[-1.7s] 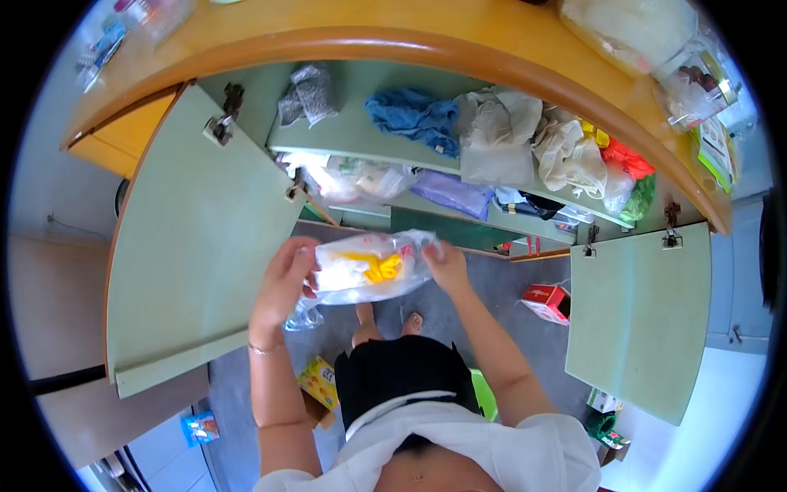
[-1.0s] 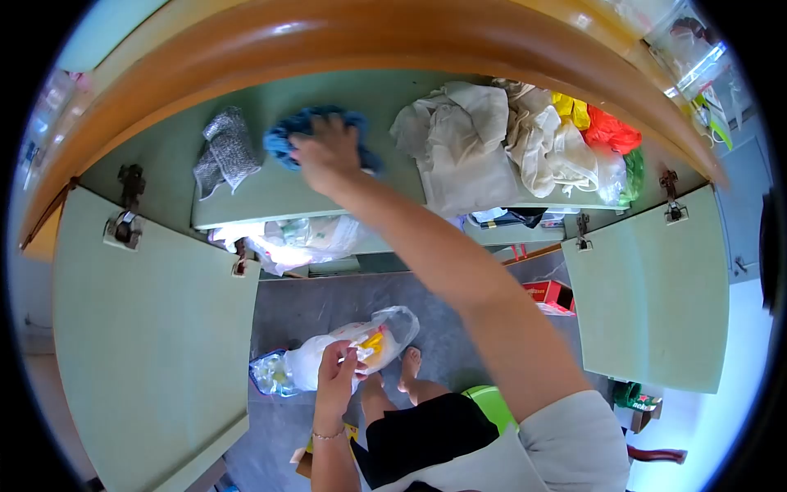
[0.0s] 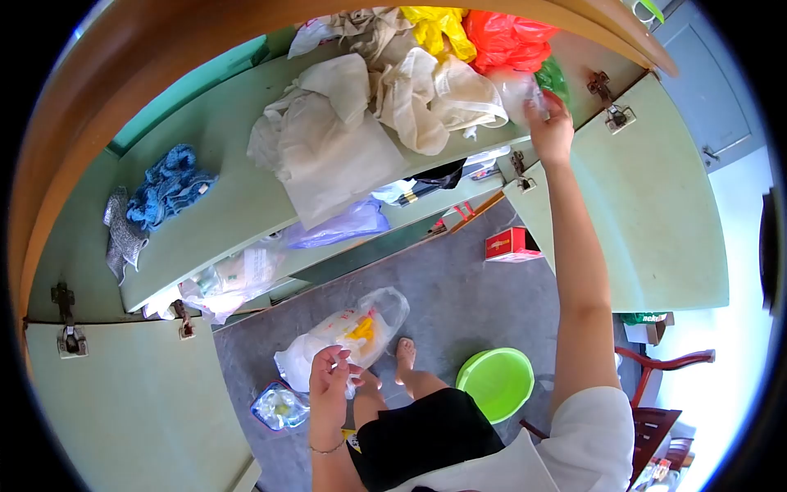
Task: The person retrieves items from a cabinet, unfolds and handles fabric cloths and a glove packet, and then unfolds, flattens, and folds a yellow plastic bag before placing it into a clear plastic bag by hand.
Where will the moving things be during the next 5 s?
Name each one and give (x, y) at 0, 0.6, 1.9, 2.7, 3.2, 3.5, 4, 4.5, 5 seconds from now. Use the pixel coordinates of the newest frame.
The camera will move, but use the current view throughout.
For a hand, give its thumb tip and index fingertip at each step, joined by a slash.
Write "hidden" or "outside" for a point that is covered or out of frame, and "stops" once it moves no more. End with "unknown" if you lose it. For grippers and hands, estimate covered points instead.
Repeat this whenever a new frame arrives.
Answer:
translucent plastic bag with yellow contents: (344, 336) (394, 309) (405, 466) (283, 409) (337, 480) (327, 473) (236, 377) (236, 370) (187, 353)
blue cleaning cloth: (168, 188) (168, 188) (168, 188) (168, 188) (168, 188) (168, 188) (152, 203) (155, 231) (208, 167)
disposable glove packet with blue print: (518, 95) (585, 120) (463, 383) (462, 414) (405, 422) (288, 391) (178, 363) (203, 303) (204, 285)
left hand: (342, 361)/(341, 350) (392, 337)/(392, 323) (391, 378)/(434, 361) (394, 450)/(405, 424) (326, 417)/(360, 393) (231, 409)/(252, 383) (187, 418)/(195, 392) (205, 326)/(208, 307) (202, 323)/(211, 308)
right hand: (529, 101)/(542, 95) (620, 155)/(610, 131) (560, 476)/(600, 461) (592, 367)/(577, 346) (533, 354)/(519, 316) (367, 261)/(375, 228) (160, 222)/(153, 181) (167, 287)/(134, 254) (203, 174)/(197, 155)

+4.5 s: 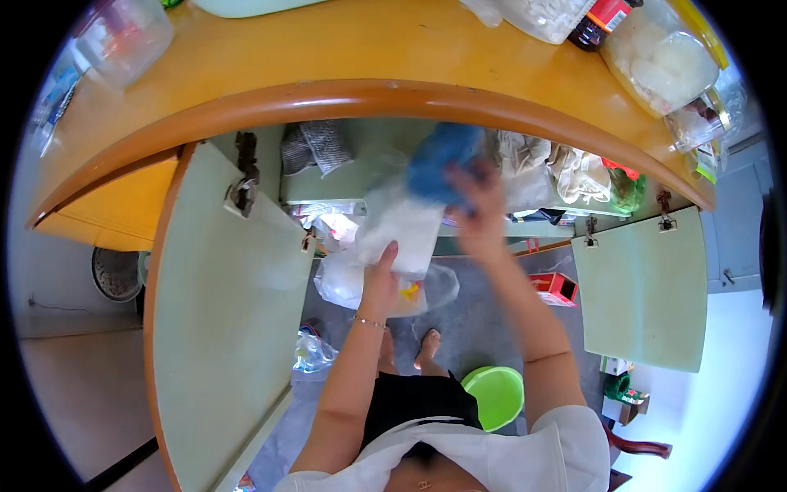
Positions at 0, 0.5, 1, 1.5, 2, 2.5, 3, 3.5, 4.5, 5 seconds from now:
translucent plastic bag with yellow contents: (396, 290) (339, 262) (338, 263) (339, 269) (341, 270) (343, 270) (346, 274) (349, 280) (413, 293) (350, 264)
blue cleaning cloth: (443, 162) (442, 134) (460, 143) (460, 157) (454, 162) (427, 208) (426, 225) (453, 282) (490, 247) (414, 194)
disposable glove packet with blue print: (400, 228) (400, 215) (399, 219) (400, 220) (398, 214) (385, 196) (399, 206) (443, 238) (439, 214) (426, 192)
left hand: (390, 246)/(389, 232) (383, 242)/(381, 234) (381, 246)/(384, 237) (382, 242)/(382, 236) (384, 240)/(385, 234) (374, 231)/(380, 222) (390, 247)/(395, 233) (412, 272)/(436, 251) (409, 254)/(398, 228) (386, 237)/(382, 223)
right hand: (448, 205)/(448, 172) (452, 140)/(451, 124) (455, 171)/(455, 153) (460, 176)/(458, 160) (453, 198)/(446, 175) (429, 250)/(425, 226) (456, 236)/(453, 215) (494, 222)/(454, 220) (513, 217)/(493, 208) (409, 232)/(414, 208)

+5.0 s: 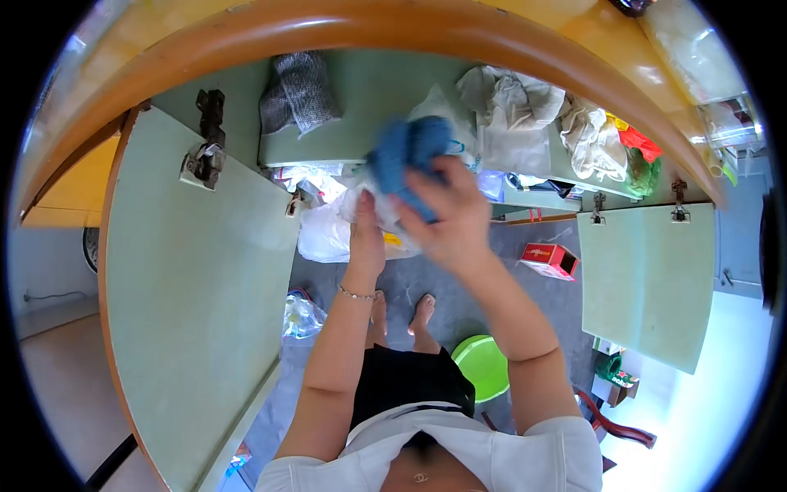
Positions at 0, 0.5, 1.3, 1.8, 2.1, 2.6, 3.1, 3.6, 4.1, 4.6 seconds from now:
translucent plastic bag with yellow contents: (334, 235) (322, 234) (319, 234) (315, 233) (323, 228) (335, 222) (331, 230) (328, 240) (323, 289) (367, 373)
blue cleaning cloth: (409, 157) (441, 135) (399, 123) (355, 158) (429, 109) (417, 101) (439, 111) (455, 106) (481, 111) (481, 111)
disposable glove packet with blue print: (424, 154) (400, 177) (406, 198) (417, 149) (400, 178) (414, 189) (407, 189) (399, 202) (421, 268) (522, 348)
left hand: (376, 205)/(373, 188) (346, 204)/(367, 178) (321, 215)/(365, 177) (325, 216)/(357, 174) (333, 209)/(356, 179) (393, 193)/(387, 186) (375, 215)/(372, 206) (367, 234)/(366, 219) (370, 293)/(374, 256) (426, 355)/(433, 279)
right hand: (402, 203)/(408, 174) (435, 131)/(443, 120) (405, 120)/(418, 109) (360, 196)/(354, 172) (457, 78)/(439, 77) (417, 131)/(421, 110) (438, 130)/(445, 110) (457, 115)/(469, 97) (500, 246)/(486, 234) (623, 387)/(642, 377)

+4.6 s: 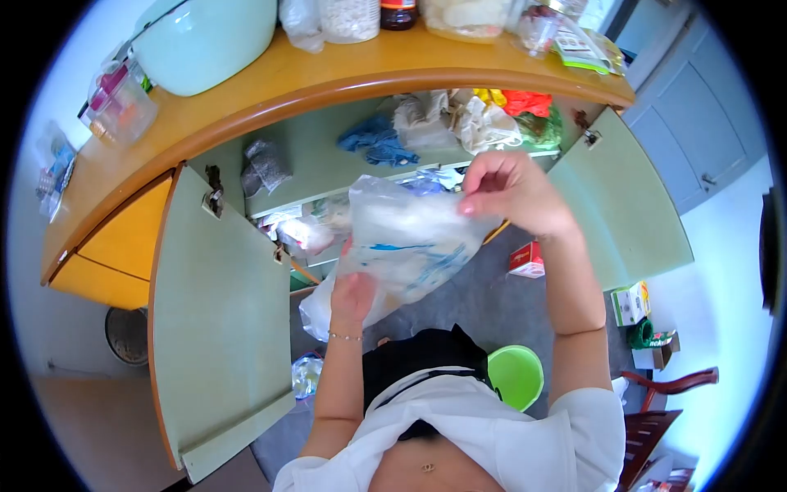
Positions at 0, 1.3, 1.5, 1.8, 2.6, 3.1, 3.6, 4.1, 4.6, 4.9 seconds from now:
translucent plastic bag with yellow contents: (321, 309) (456, 328) (428, 326) (433, 265) (517, 209) (493, 221) (424, 263) (373, 281) (357, 296) (352, 304)
disposable glove packet with blue print: (406, 244) (460, 264) (460, 272) (575, 208) (586, 36) (592, 48) (592, 48) (592, 48) hidden hidden
left hand: (350, 276)/(353, 239) (461, 224)/(464, 225) (448, 217)/(455, 224) (429, 195)/(442, 207) (497, 185)/(504, 192) (482, 197)/(488, 199) (431, 256)/(426, 252) (381, 294)/(373, 303) (363, 314)/(356, 315) (357, 320)/(351, 321)
right hand: (461, 211)/(470, 195) (522, 244)/(518, 214) (489, 257)/(491, 251) (634, 184)/(625, 180) (595, 38)/(585, 35) (525, 215)/(525, 190) (465, 275)/(467, 266) (448, 253)/(448, 248) (443, 115)/(444, 102) (441, 103)/(440, 95)

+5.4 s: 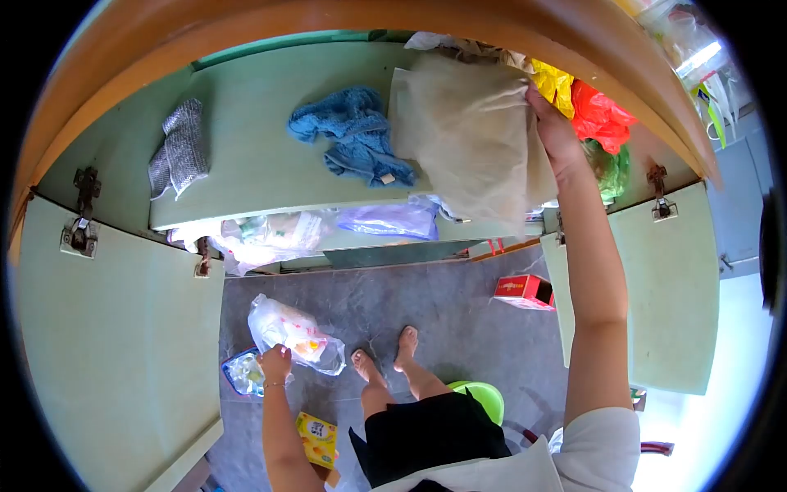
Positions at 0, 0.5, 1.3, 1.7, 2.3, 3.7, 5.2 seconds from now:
translucent plastic bag with yellow contents: (293, 332) (285, 348) (314, 350) (288, 355) (292, 323) outside outside
stained cream fabric cloth: (473, 138) (529, 221) (456, 319) (453, 319) (416, 342) (410, 301) (538, 447)
cream fabric cloth: hidden hidden (431, 256) (397, 302) (397, 302) (427, 312) (535, 399)
left hand: (288, 351)/(284, 352) (284, 350)/(281, 349) (286, 354)/(283, 353) (283, 355)/(282, 352) (287, 349)/(286, 345) (353, 304)/(350, 292) outside
right hand: (533, 85)/(515, 82) (597, 250)/(576, 231) (489, 296)/(477, 273) (467, 303)/(464, 303) (430, 332)/(429, 331) (425, 302)/(424, 300) (556, 425)/(552, 411)

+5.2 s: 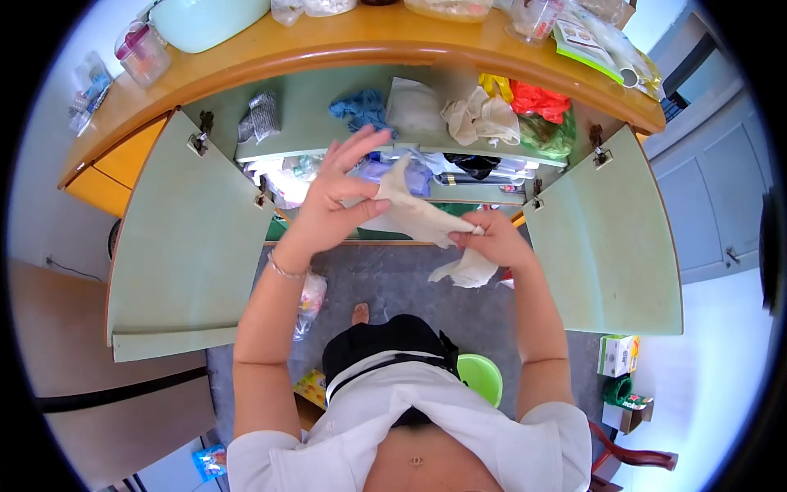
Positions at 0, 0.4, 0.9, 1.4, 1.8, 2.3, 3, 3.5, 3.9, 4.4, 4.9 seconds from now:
stained cream fabric cloth: (416, 212) (392, 164) (380, 222) (378, 239) (377, 242) (390, 228) (408, 189) (407, 218) (403, 237) (407, 220) (406, 215)
cream fabric cloth: (467, 267) (477, 225) (423, 199) (416, 198) (423, 192) (420, 216) (484, 224) (448, 228) (438, 242) (433, 221) (453, 251)
left hand: (383, 201)/(386, 194) (378, 159)/(380, 123) (403, 175)/(415, 162) (406, 189)/(412, 182) (402, 185)/(407, 180) (420, 188)/(428, 181) (390, 176)/(396, 146) (406, 199)/(423, 173) (421, 215)/(441, 194) (424, 192)/(428, 177) (416, 193)/(428, 187)
right hand: (453, 240)/(453, 236) (480, 219)/(469, 185) (429, 149)/(424, 147) (440, 170)/(437, 158) (465, 170)/(464, 168) (424, 211)/(437, 192) (512, 198)/(508, 185) (451, 207)/(447, 194) (441, 239)/(437, 213) (439, 217)/(461, 188) (465, 240)/(454, 233)

